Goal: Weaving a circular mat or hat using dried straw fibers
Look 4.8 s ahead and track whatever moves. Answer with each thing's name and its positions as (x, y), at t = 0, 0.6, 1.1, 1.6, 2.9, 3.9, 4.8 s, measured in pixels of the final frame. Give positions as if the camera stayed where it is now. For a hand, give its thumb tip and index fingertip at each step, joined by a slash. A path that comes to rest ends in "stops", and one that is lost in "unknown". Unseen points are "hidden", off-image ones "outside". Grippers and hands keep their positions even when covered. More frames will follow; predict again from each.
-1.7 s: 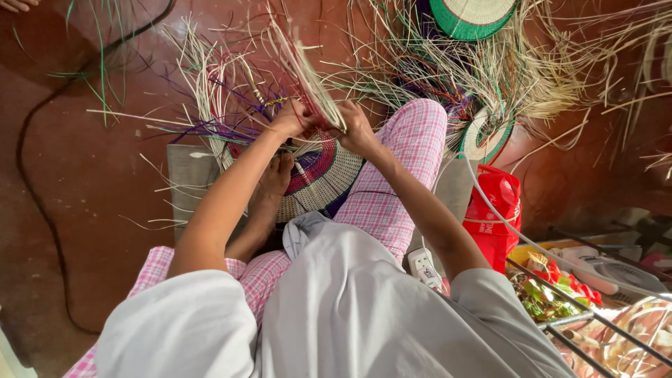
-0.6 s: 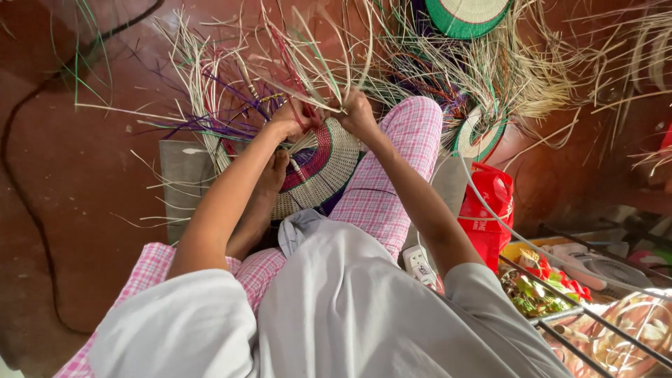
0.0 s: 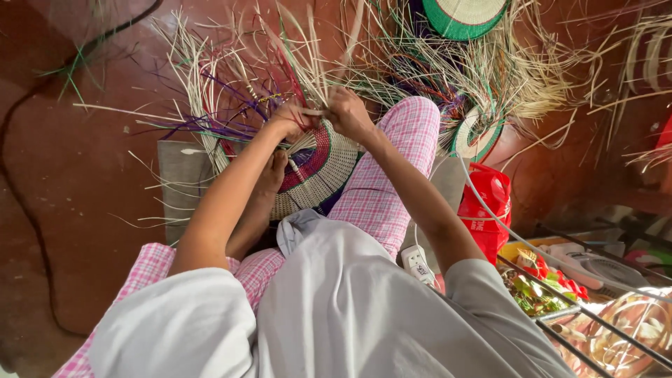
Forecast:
left hand: (317, 120)/(306, 113) (324, 115)/(319, 112) (324, 113)/(322, 105) (318, 116)/(318, 112) (322, 105)/(319, 101) (318, 114)/(315, 114) (327, 117)/(310, 103)
right hand: (323, 116)/(330, 113) (308, 104)/(314, 100) (322, 108)/(326, 104) (322, 105)/(328, 103) (318, 95)/(320, 94) (332, 117)/(333, 110) (316, 94)/(317, 87)

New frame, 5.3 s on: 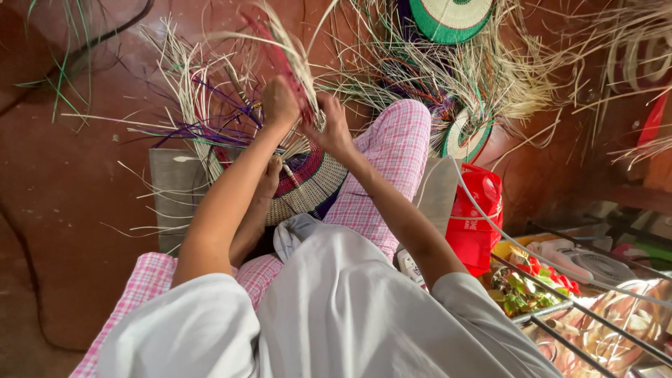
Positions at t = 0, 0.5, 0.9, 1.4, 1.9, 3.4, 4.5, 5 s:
left hand: (306, 92)/(295, 94) (273, 52)/(272, 59) (206, 11)/(197, 15) (323, 115)/(328, 109) (324, 122)/(327, 113) (324, 100)/(323, 103) (322, 101)/(323, 105) (323, 117)/(320, 116)
right hand: (306, 128)/(313, 104) (377, 111)/(377, 113) (451, 176)/(453, 167) (414, 121)/(405, 111) (336, 115)/(337, 116) (363, 85)/(358, 81) (371, 80)/(367, 68) (333, 117)/(330, 114)

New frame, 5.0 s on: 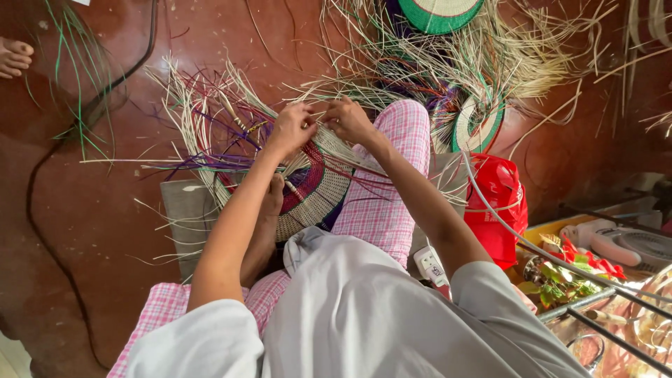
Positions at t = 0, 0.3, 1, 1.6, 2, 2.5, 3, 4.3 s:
left hand: (316, 126)/(313, 125) (321, 122)/(319, 119) (313, 125)/(308, 124) (311, 122)/(312, 117) (314, 128)/(312, 123) (307, 121)/(299, 118) (308, 157)/(302, 158) (297, 170)/(297, 166)
right hand: (324, 125)/(321, 122) (353, 58)/(349, 57) (324, 125)/(323, 121) (325, 127)/(328, 125) (326, 114)/(331, 119) (321, 92)/(323, 96) (319, 114)/(312, 113) (342, 134)/(336, 132)

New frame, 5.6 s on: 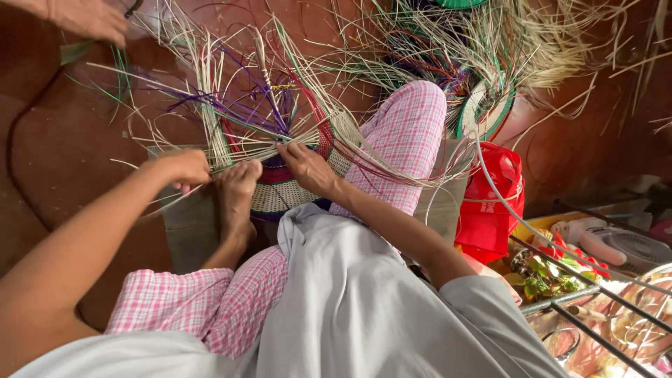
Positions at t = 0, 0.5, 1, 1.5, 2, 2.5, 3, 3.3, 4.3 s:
left hand: (204, 180)/(204, 186) (235, 184)/(226, 187) (310, 71)/(311, 80) (287, 15)/(292, 23) outside (308, 130)/(306, 130) (308, 128)/(303, 126) (310, 130)/(304, 116) (317, 121)/(310, 120)
right hand: (287, 159)/(276, 145) (290, 159)/(282, 139) (334, 113)/(336, 113) (335, 96)/(331, 96) (343, 118)/(334, 100) (312, 145)/(316, 124) (302, 129)/(309, 118) (298, 105)/(305, 93) (310, 107)/(314, 99)

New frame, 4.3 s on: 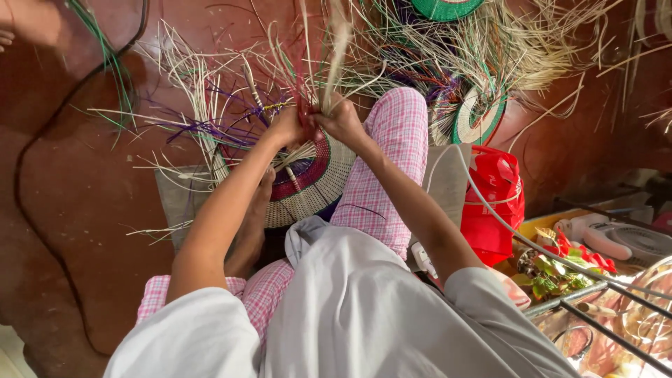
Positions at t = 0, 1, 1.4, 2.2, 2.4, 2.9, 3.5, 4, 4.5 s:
left hand: (320, 132)/(313, 131) (319, 130)/(314, 128) (321, 133)/(314, 125) (319, 126)/(315, 125) (322, 129)/(317, 128) (322, 129)/(314, 129) (323, 125)/(318, 119) (324, 126)/(321, 124) (327, 129)/(322, 117)
right hand: (313, 119)/(317, 111) (319, 130)/(324, 126) (311, 112)/(318, 105) (316, 137)/(323, 131) (316, 117)/(321, 111) (315, 116)/(324, 117) (321, 114)/(323, 115) stops

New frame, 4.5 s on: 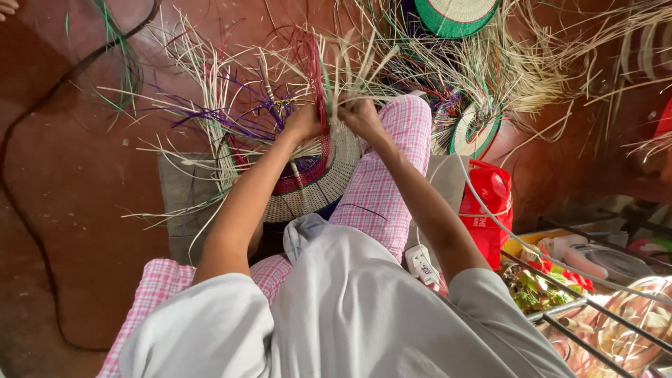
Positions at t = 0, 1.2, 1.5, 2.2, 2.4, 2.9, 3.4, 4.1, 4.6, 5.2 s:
right hand: (330, 110)/(331, 107) (333, 115)/(338, 113) (343, 128)/(346, 121) (341, 118)/(345, 117) (342, 126)/(342, 124) (344, 126)/(349, 123) (343, 110)/(346, 109) (341, 114)/(343, 110) (343, 113)/(346, 111) (340, 121)/(345, 117)

